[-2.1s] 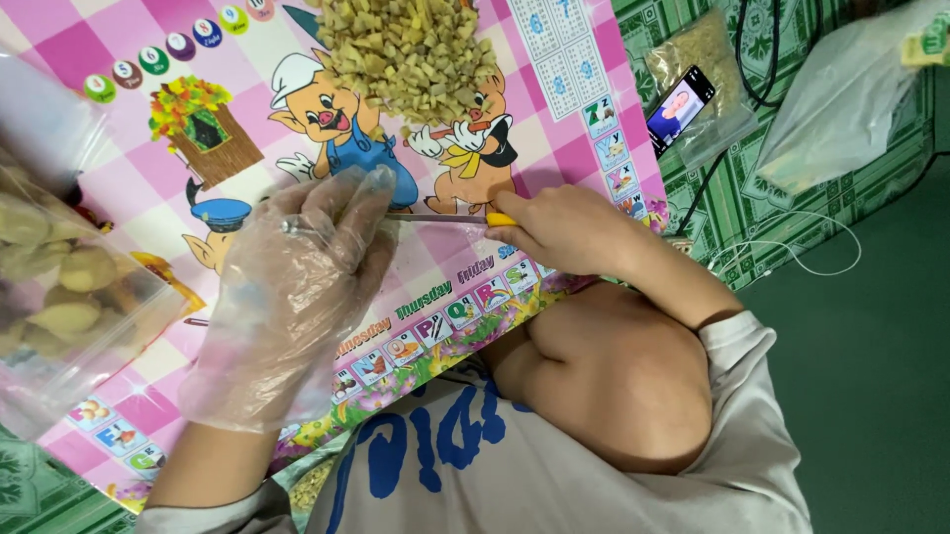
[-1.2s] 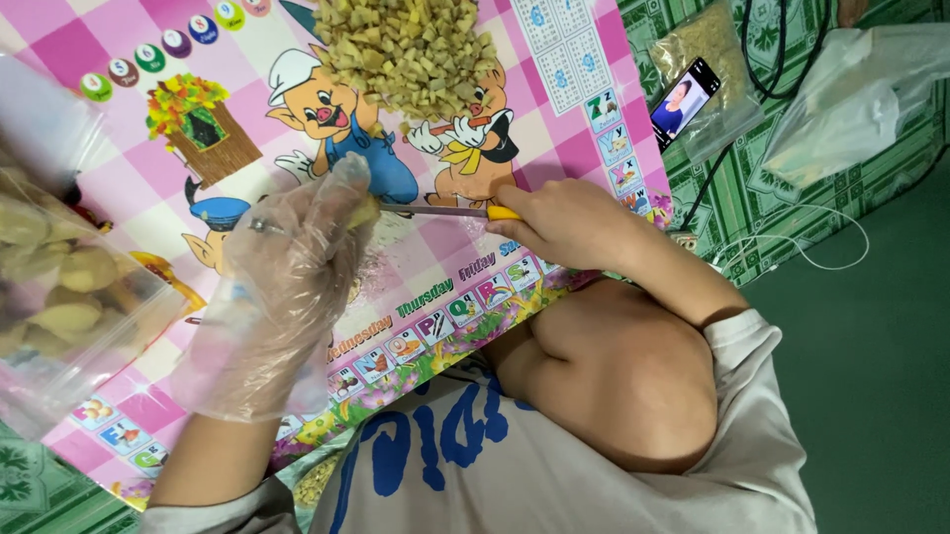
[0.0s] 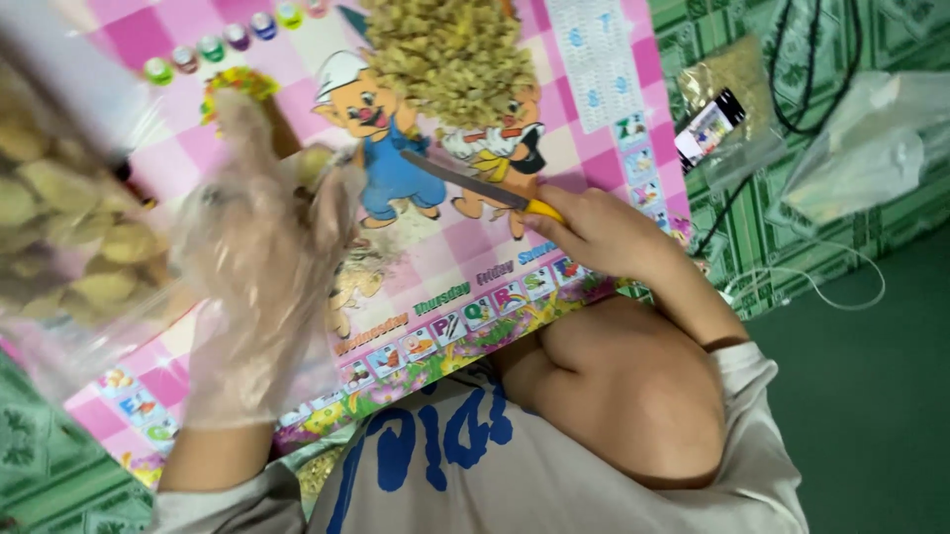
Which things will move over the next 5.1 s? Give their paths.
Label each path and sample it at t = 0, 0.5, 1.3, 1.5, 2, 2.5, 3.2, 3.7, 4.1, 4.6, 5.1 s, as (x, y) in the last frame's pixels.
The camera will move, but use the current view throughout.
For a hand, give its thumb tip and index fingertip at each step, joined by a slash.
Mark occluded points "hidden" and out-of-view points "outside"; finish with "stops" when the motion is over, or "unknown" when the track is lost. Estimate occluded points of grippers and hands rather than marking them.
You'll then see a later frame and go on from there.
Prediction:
yellow-handled knife: (512, 200) (514, 201) (475, 182) stops
white plastic bag: (868, 148) (868, 148) (868, 148) (868, 148) (916, 190) (870, 221) (822, 256) (831, 248) (786, 266) (775, 264) (801, 270)
yellow Fami soy milk pouch: hidden hidden hidden hidden hidden hidden hidden (816, 278) (816, 278) (790, 286) (855, 310)
left hand: (339, 158)/(227, 97) (496, 262)/(469, 187) (487, 237)/(465, 181) (493, 230)/(474, 185) (464, 197)/(446, 181) (468, 218)/(459, 172) (470, 209)/(469, 168) (456, 206)/(464, 167) (459, 209)/(468, 152) (443, 209)/(445, 157) (444, 247)/(429, 189)
right hand: (531, 223)/(533, 220) (535, 220)/(540, 212) (854, 150)/(863, 142) (828, 213)/(837, 214) (822, 255)/(882, 249) (755, 298)/(755, 302) (747, 274)/(761, 276) (767, 282)/(750, 280) (742, 325)/(752, 329) (726, 310)/(739, 326) (835, 345)/(833, 343)

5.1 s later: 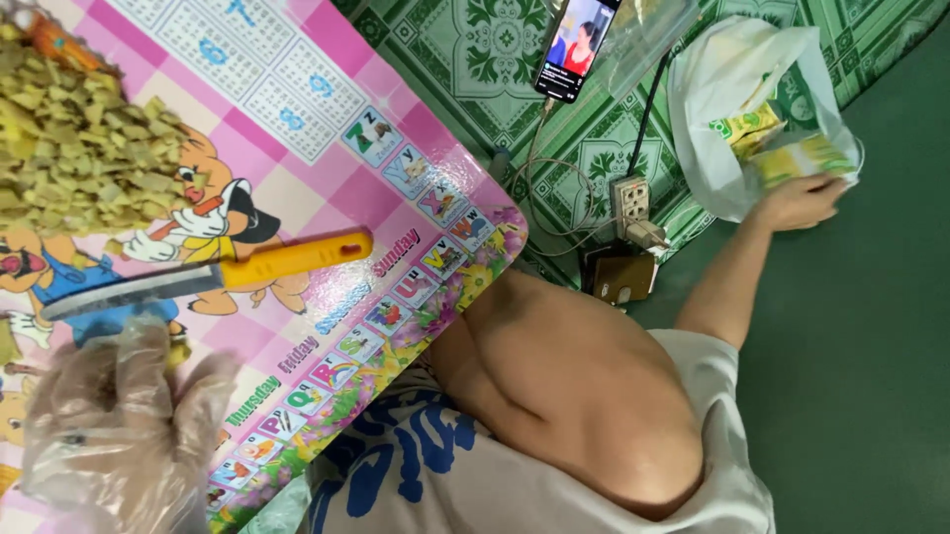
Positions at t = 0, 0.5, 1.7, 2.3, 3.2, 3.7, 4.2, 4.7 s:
white plastic bag: (750, 111) (711, 95) stops
yellow Fami soy milk pouch: (802, 160) (694, 101) (734, 75) (662, 175) (730, 117) (680, 70) (750, 87) (750, 87)
left hand: (221, 373)/(154, 334) (230, 362)/(164, 337) (225, 392)/(150, 362) (215, 403)/(154, 362) (226, 393)/(156, 367) (228, 395)/(159, 372) (225, 400)/(153, 385) (185, 504)/(29, 500)
right hand: (828, 174)/(827, 170) (656, 123)/(673, 122) (834, 65)/(817, 44) (823, 155)/(781, 154) (839, 78)/(793, 33) (712, 67)/(698, 43) (623, 110)/(603, 117) (370, 247)/(349, 228)

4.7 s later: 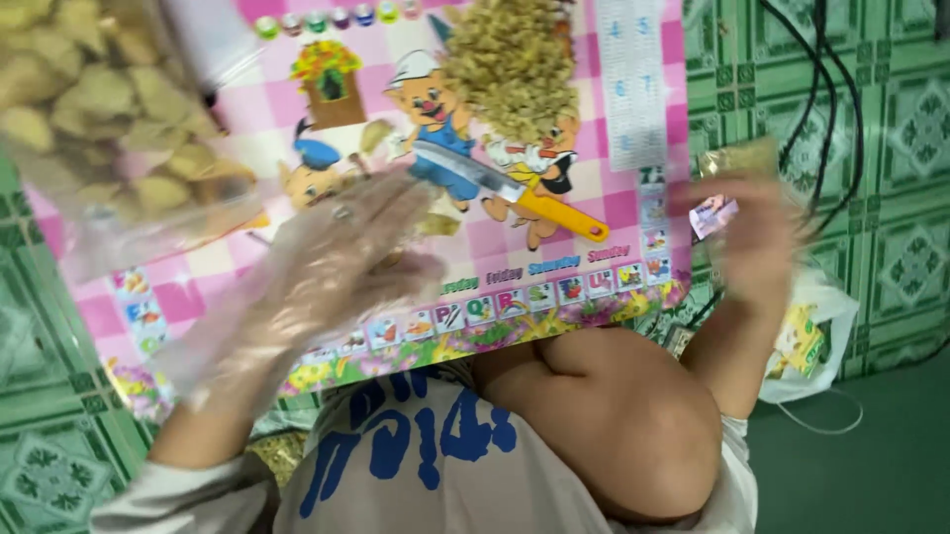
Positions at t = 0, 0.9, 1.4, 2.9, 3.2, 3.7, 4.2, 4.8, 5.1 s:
yellow-handled knife: (514, 191) (554, 165) (555, 149) (526, 246) (531, 248) (579, 249) (578, 222) (526, 239) (527, 236)
yellowish ginger chunk: (438, 224) (432, 205) (444, 202) (444, 207) (444, 207) (459, 198) (453, 198) stops
left hand: (421, 281)/(427, 189) (407, 222)/(408, 179) (402, 212)/(409, 169) (432, 250)/(402, 161) (431, 251)/(406, 161) (444, 250)/(429, 173) (439, 245)/(421, 164) (439, 266)/(417, 166) (439, 260)/(416, 162)
right hand: (703, 218)/(702, 202) (579, 189)/(582, 166) (589, 174)/(583, 151) (551, 262)/(555, 246) (555, 264)/(560, 249) (600, 259)/(614, 250) (600, 230)/(614, 223) (552, 244)/(558, 231) (551, 242)/(561, 228)

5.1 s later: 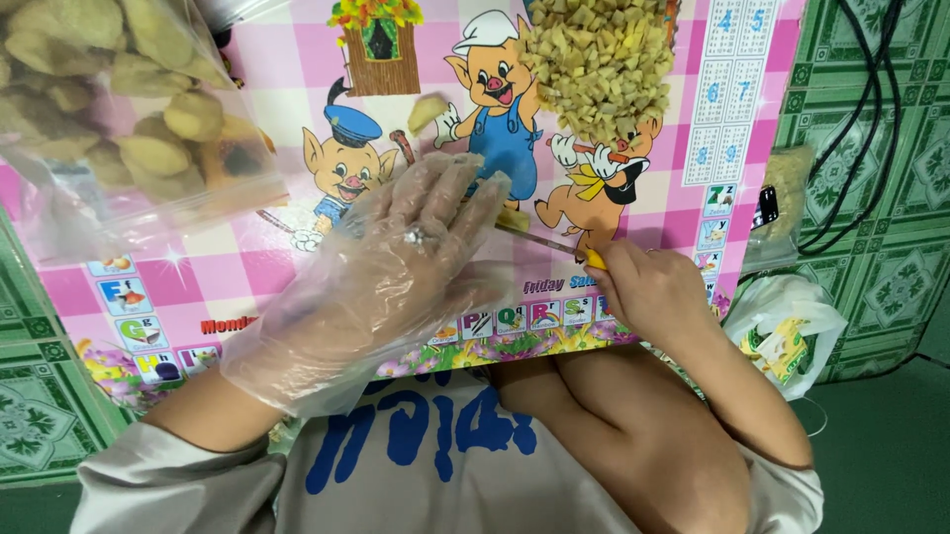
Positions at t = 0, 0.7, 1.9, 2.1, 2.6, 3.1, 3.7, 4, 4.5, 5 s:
yellow-handled knife: (572, 252) (573, 247) (632, 273) (593, 281) (573, 287) (576, 276) (568, 275) (567, 267) (580, 284) (576, 278)
left hand: (498, 291)/(494, 175) (506, 271)/(496, 171) (518, 245)/(503, 209) (507, 257)/(502, 229) (490, 276)/(487, 260) (523, 268)/(512, 255) (506, 264)/(508, 255) (515, 263)/(509, 254) (512, 249)/(504, 239) (491, 256)/(505, 244)
right hand: (596, 262)/(611, 250) (594, 261)/(613, 235) (641, 293)/(659, 281) (610, 300)/(625, 287) (592, 311)/(599, 296) (587, 295)/(599, 265) (589, 307)/(598, 288) (595, 296)/(596, 276) (598, 302)/(604, 290) (594, 298)/(606, 292)

